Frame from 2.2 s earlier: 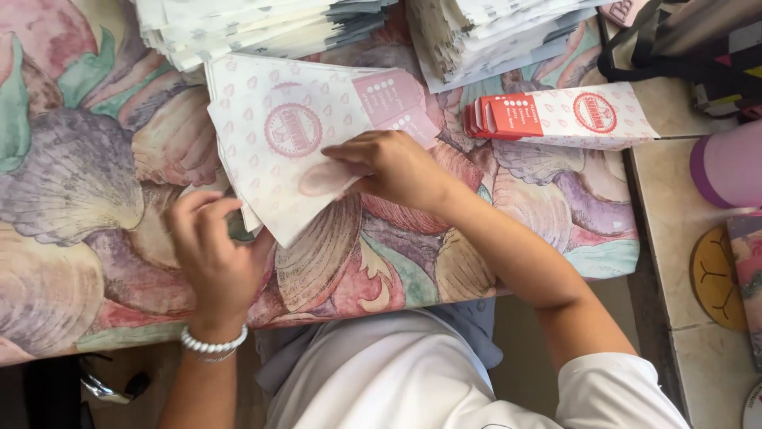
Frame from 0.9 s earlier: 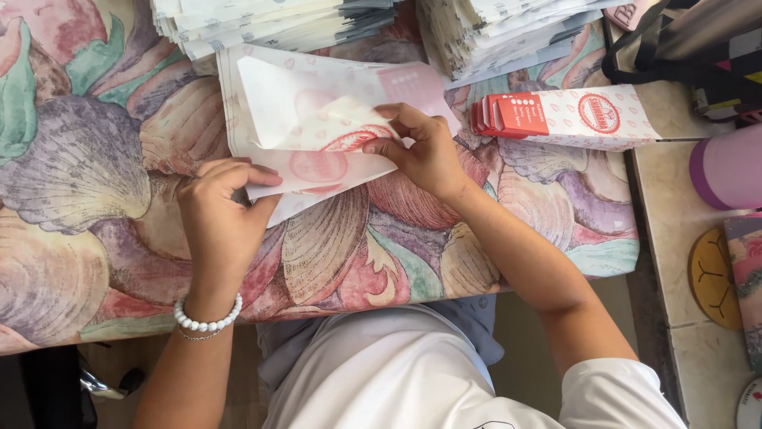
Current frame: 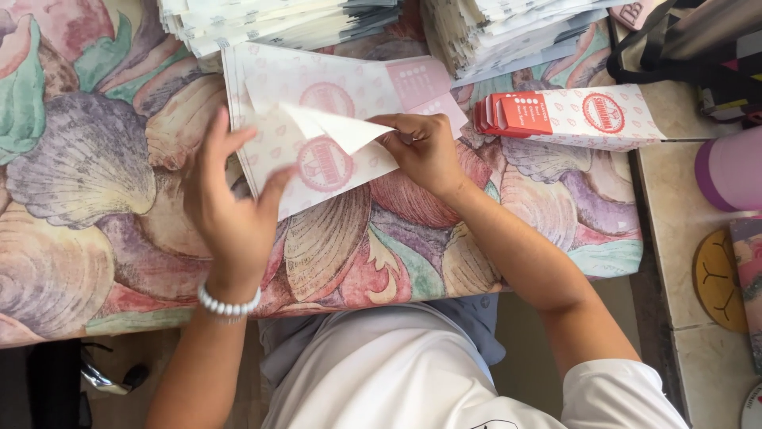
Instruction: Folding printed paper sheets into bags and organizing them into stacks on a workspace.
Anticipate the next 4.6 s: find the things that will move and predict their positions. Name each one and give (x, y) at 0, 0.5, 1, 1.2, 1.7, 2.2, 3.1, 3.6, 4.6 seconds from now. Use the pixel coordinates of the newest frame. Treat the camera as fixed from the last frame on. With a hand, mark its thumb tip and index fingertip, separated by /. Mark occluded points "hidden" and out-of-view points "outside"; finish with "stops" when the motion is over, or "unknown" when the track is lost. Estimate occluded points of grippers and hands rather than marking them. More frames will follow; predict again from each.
bunch of red-and-white printed paper sheets: (336, 117) (337, 113) (344, 107) (472, 97) (480, 238) (525, 198) (523, 201) (522, 202) (511, 216)
left hand: (295, 166)/(223, 112) (287, 191)/(296, 185) (294, 191)/(238, 126) (298, 231)/(253, 191) (430, 221)/(407, 239) (486, 188)/(477, 158) (464, 193)/(455, 185) (460, 189)/(456, 185) (455, 189)/(466, 184)
right hand: (373, 134)/(369, 122) (362, 150)/(353, 142) (374, 134)/(366, 103) (533, 137)/(536, 132) (493, 312)/(523, 269) (576, 230)/(643, 193) (584, 229)/(628, 210) (581, 235)/(624, 217) (570, 231)/(612, 207)

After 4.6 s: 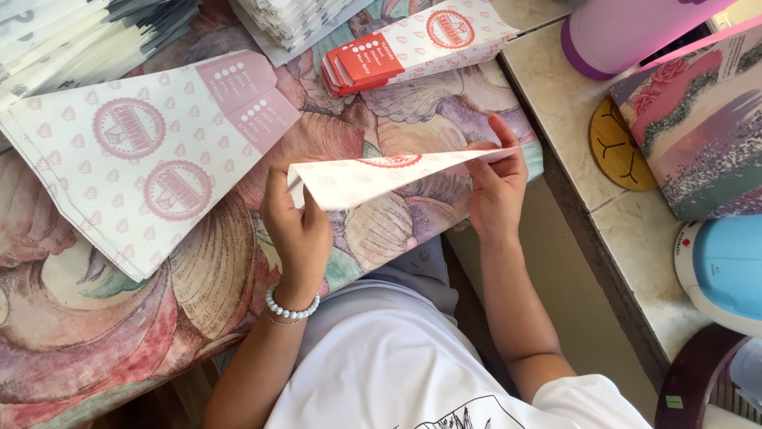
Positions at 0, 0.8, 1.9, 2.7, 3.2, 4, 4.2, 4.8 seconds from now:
bunch of red-and-white printed paper sheets: (393, 170) (399, 150) (392, 142) (401, 190) (410, 213) stops
left hand: (308, 170)/(316, 161) (329, 163)/(320, 158) (323, 167)/(321, 163) (345, 217)/(346, 214) (340, 151)/(348, 147) (332, 147)/(335, 158) (332, 148)/(334, 157) (340, 156)/(340, 166)
right hand: (467, 160)/(495, 121) (467, 164)/(494, 113) (440, 106)/(446, 85) (453, 108)/(445, 122) (386, 150)/(393, 149) (393, 153)/(391, 151) (403, 154)/(393, 153) (393, 160)/(393, 164)

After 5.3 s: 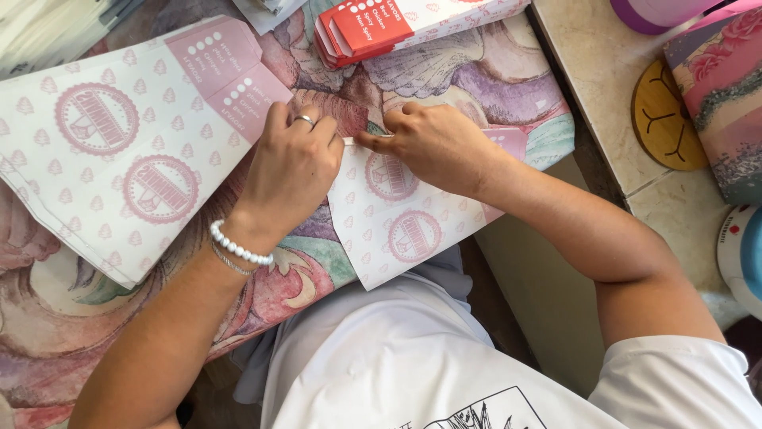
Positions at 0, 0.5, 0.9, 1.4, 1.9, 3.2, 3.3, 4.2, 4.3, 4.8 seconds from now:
bunch of red-and-white printed paper sheets: (413, 205) (413, 204) (422, 196) (421, 198) (420, 200) (428, 197) (431, 196) (443, 195) (444, 196) (435, 199)
left hand: (322, 142)/(328, 150) (350, 168)/(361, 137) (354, 172)/(362, 137) (359, 175)/(377, 131) (364, 177)/(387, 138) (410, 170)/(444, 138) (411, 170)/(444, 139) (431, 174)/(463, 131) (436, 180)/(453, 138) (444, 165)/(463, 134)
right hand: (410, 138)/(365, 141) (411, 140)/(383, 147) (482, 119)/(467, 121) (489, 137)/(455, 129) (486, 141)/(436, 139) (495, 145)/(474, 144) (492, 145)/(476, 143) (542, 132)/(515, 124) (536, 128)/(512, 122) (495, 156)/(483, 138)

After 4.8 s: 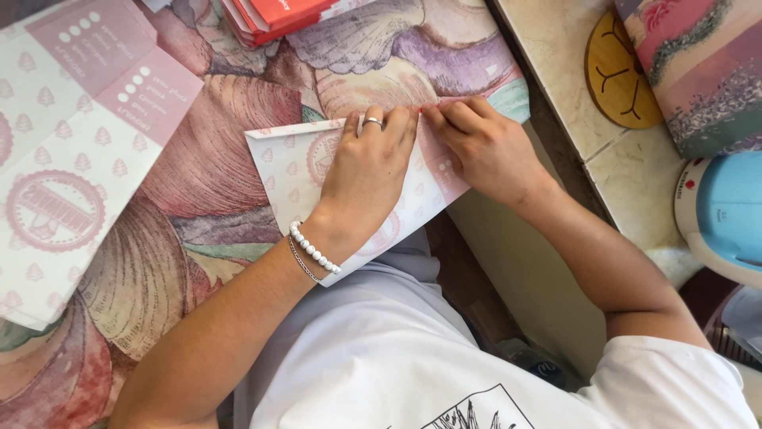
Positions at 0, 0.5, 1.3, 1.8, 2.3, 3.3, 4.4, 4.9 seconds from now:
bunch of red-and-white printed paper sheets: (387, 185) (373, 185) (363, 184) (361, 183) (363, 182) (376, 181) (408, 79) (366, 70)
left hand: (392, 147)/(409, 111) (306, 167)/(289, 124) (271, 154)/(256, 124) (279, 140)/(294, 117) (286, 142)/(318, 118) (301, 151)/(333, 111) (338, 99)/(330, 79) (284, 136)/(299, 133)
right hand: (445, 132)/(432, 114) (445, 135)/(418, 107) (450, 133)/(418, 111) (442, 127)/(424, 111) (446, 126)/(421, 109) (466, 114)/(445, 96) (586, 90)/outside (374, 93)/(399, 68)

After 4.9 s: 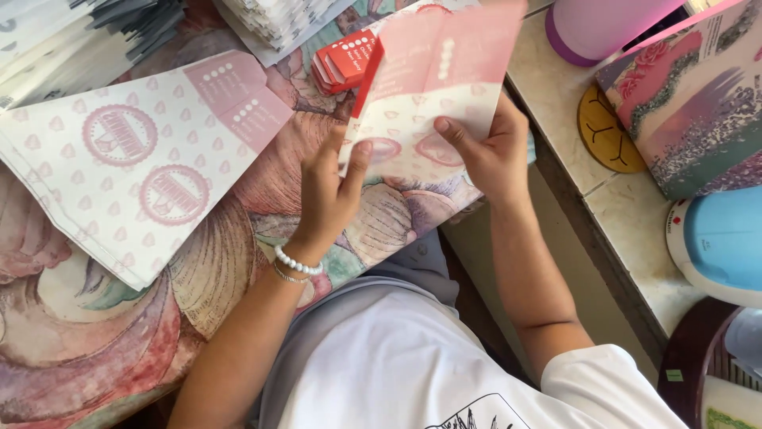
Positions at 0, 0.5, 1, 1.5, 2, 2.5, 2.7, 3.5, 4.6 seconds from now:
bunch of red-and-white printed paper sheets: (426, 105) (413, 155) (406, 144) (417, 159) (423, 163) stops
left hand: (366, 145)/(371, 148) (337, 155)/(308, 120) (316, 157)/(319, 152) (327, 185)/(335, 179) (342, 216)/(350, 206) (339, 213)/(345, 206) (340, 214)/(346, 205) (340, 202)/(348, 192) (354, 209)/(362, 206)
right hand: (430, 121)/(448, 106) (409, 133)/(396, 115) (381, 152)/(382, 153) (366, 226)/(351, 215) (386, 234)/(372, 225) (377, 205)/(377, 204) (378, 203)/(374, 200) (400, 201)/(396, 197) (394, 199)/(389, 199)

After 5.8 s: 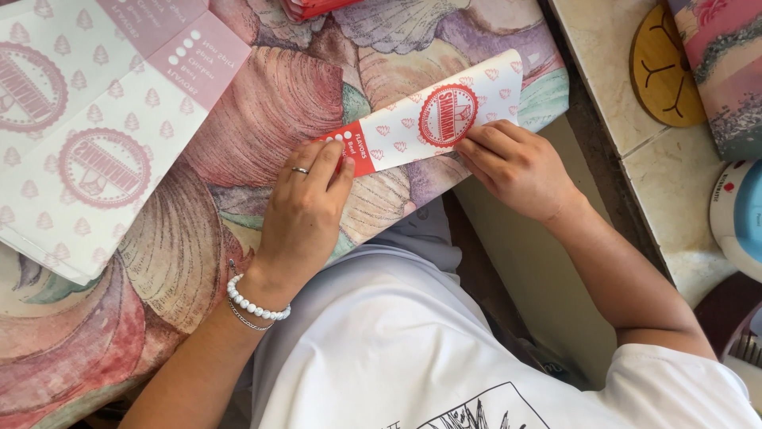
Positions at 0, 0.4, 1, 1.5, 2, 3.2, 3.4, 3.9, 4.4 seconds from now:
left hand: (341, 168)/(351, 162) (335, 183)/(350, 162) (335, 176)/(348, 163) (338, 180)/(349, 162) (339, 178)/(350, 164) (347, 187)/(385, 167) (344, 184)/(384, 165) (351, 193)/(381, 166) (359, 188)/(399, 160)
right hand: (460, 149)/(460, 146) (462, 148)/(460, 148) (418, 161)/(413, 158) (441, 153)/(436, 149) (408, 116)/(391, 107) (492, 143)/(479, 142) (485, 144)/(479, 140) (402, 123)/(381, 103) (451, 157)/(442, 144)

